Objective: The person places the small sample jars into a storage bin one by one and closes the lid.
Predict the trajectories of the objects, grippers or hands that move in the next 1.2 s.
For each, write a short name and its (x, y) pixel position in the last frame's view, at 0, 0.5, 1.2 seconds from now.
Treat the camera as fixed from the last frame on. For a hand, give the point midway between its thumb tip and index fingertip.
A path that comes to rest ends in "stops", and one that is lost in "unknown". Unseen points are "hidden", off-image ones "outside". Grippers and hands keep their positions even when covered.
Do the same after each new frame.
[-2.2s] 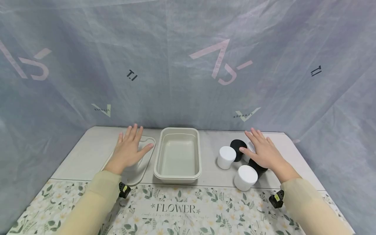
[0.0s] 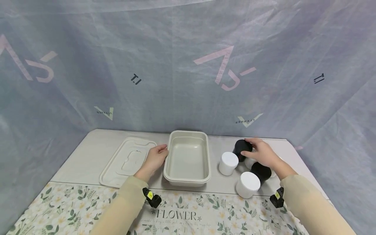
small black jar: (242, 150) (238, 141) (216, 137)
right hand: (245, 146) (242, 136) (219, 131)

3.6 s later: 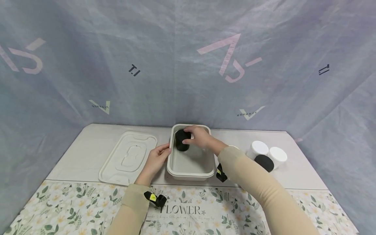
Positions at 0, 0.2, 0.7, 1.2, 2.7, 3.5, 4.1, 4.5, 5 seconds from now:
small white jar: (228, 160) (228, 160) (228, 160) (228, 160) (230, 157) (227, 149) (222, 140) (215, 137) (205, 136)
right hand: (184, 135) (186, 134) (199, 134) (214, 139) (230, 152) (227, 143) (222, 134) (216, 130) (205, 130)

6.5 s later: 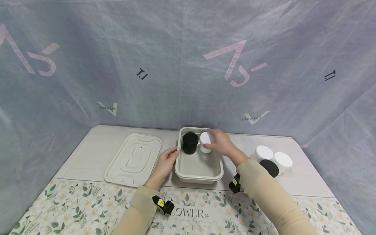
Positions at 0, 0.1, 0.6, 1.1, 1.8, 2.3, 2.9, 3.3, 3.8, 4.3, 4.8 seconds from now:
right hand: (206, 137) (205, 138) (205, 139) (208, 141) (222, 146) (232, 151) (244, 158) (253, 165) (255, 172) (255, 178) (255, 181)

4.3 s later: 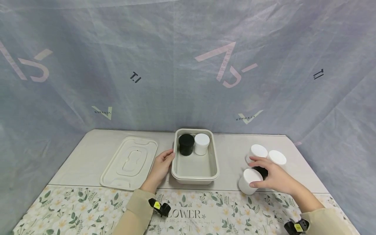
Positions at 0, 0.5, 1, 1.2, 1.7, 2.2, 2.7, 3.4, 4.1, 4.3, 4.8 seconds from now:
small white jar: (250, 181) (250, 181) (250, 181) (250, 180) (242, 173) (238, 162) (236, 155) (226, 148) (206, 150) (201, 152) (194, 152)
right hand: (250, 177) (250, 179) (250, 178) (250, 177) (244, 168) (239, 156) (237, 148) (229, 141) (208, 143) (202, 145) (194, 146)

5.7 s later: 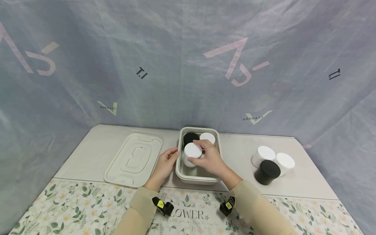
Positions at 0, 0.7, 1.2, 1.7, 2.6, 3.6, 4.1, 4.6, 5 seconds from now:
right hand: (191, 150) (189, 156) (191, 157) (192, 157) (205, 156) (234, 158) (252, 157) (265, 160) (269, 162)

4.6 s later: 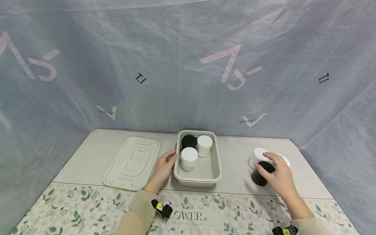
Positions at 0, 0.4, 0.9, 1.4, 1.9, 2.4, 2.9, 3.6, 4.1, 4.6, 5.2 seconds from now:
small black jar: (263, 173) (263, 173) (264, 173) (263, 173) (262, 171) (256, 164) (247, 159) (234, 151) (226, 149) (218, 148) (212, 150)
right hand: (261, 161) (265, 163) (265, 166) (264, 168) (263, 165) (258, 159) (248, 153) (236, 146) (227, 144) (219, 144) (212, 146)

